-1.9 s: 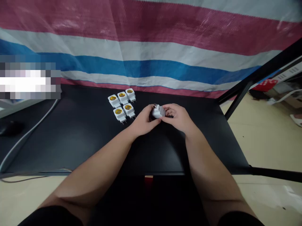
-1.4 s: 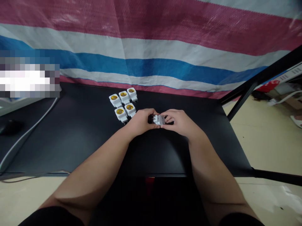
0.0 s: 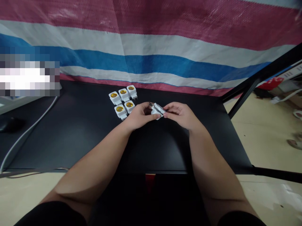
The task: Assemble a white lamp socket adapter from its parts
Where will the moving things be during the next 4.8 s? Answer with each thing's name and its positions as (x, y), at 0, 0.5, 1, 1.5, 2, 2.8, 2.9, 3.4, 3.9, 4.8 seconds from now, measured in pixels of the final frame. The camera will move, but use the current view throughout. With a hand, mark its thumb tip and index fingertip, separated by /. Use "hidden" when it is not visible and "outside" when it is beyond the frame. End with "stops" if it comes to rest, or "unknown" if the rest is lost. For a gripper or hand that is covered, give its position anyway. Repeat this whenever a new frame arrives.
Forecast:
left hand: (161, 117)/(158, 107) (161, 118)/(159, 109) (163, 113)/(160, 112) (162, 112)/(160, 111) (162, 112)/(160, 109) (160, 119)/(160, 105) (160, 118)/(161, 105) (160, 118)/(160, 104) (161, 119)/(161, 105) (155, 118)/(158, 110)
right hand: (162, 116)/(163, 110) (162, 117)/(161, 109) (163, 115)/(162, 110) (162, 113)/(165, 111) (161, 112)/(165, 111) (160, 118)/(160, 107) (160, 117)/(160, 106) (161, 117)/(160, 106) (161, 118)/(160, 108) (157, 122)/(159, 112)

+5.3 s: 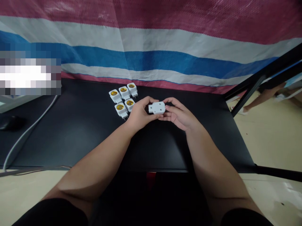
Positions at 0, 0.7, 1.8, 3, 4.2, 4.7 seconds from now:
white plastic adapter cover: (158, 107) (157, 107) (175, 99) (187, 106) stops
right hand: (164, 107)/(163, 103) (162, 110)/(163, 105) (179, 97)/(181, 95) (165, 114)/(163, 111) (164, 109)/(164, 111) (161, 108)/(160, 107)

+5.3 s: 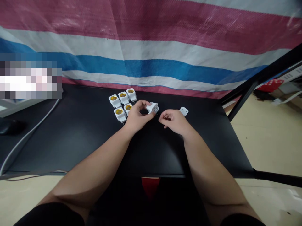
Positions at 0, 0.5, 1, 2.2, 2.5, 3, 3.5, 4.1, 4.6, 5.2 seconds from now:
right hand: (158, 121)/(160, 121) (158, 125)/(160, 124) (159, 113)/(161, 112) (161, 110)/(160, 112) (161, 112)/(160, 111) (160, 112)/(159, 113) (157, 112)/(164, 112) (155, 112)/(161, 111) (160, 110)/(160, 106) (159, 109)/(162, 108)

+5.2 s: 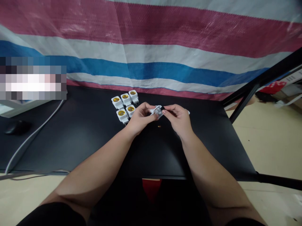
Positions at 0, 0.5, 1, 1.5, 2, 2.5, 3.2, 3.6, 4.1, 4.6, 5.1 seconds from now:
white lamp socket adapter body: (157, 112) (158, 114) (155, 113) (156, 115) (157, 118) stops
white plastic adapter cover: (188, 112) (188, 112) (183, 115) (173, 109) (158, 117) stops
left hand: (161, 116)/(153, 110) (164, 124)/(158, 112) (160, 119)/(156, 110) (160, 122)/(157, 111) (158, 124)/(158, 114) (160, 123)/(159, 113) (160, 123)/(158, 115) (158, 123)/(159, 114) (158, 122)/(159, 112) (157, 122)/(157, 112) (154, 120)/(157, 113)
right hand: (161, 111)/(164, 109) (161, 112)/(166, 113) (183, 119)/(175, 113) (170, 114)/(173, 107) (157, 121)/(155, 117) (161, 122)/(155, 117) (161, 122)/(159, 119) (161, 122)/(159, 119) (162, 121)/(161, 118) stops

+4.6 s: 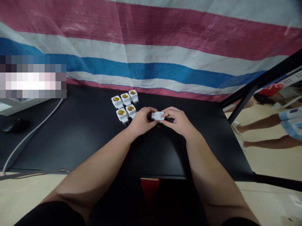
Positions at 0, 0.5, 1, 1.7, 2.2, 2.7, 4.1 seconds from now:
white lamp socket adapter body: (158, 117) (159, 117) (159, 118) (159, 115) (161, 116) (162, 117) (185, 106)
white plastic adapter cover: (159, 116) (159, 116) (160, 117) (160, 113) (161, 115) (163, 117) (185, 104)
left hand: (156, 122)/(157, 112) (154, 120)/(157, 114) (156, 115)/(157, 114) (159, 114)/(159, 110) (161, 117)/(158, 112) (163, 116)/(155, 115) (158, 115)/(154, 112)
right hand: (161, 121)/(161, 119) (162, 121)/(162, 119) (161, 121)/(163, 120) (161, 118)/(161, 111) (162, 112)/(159, 112) (162, 113)/(161, 113) (183, 108)/(185, 101)

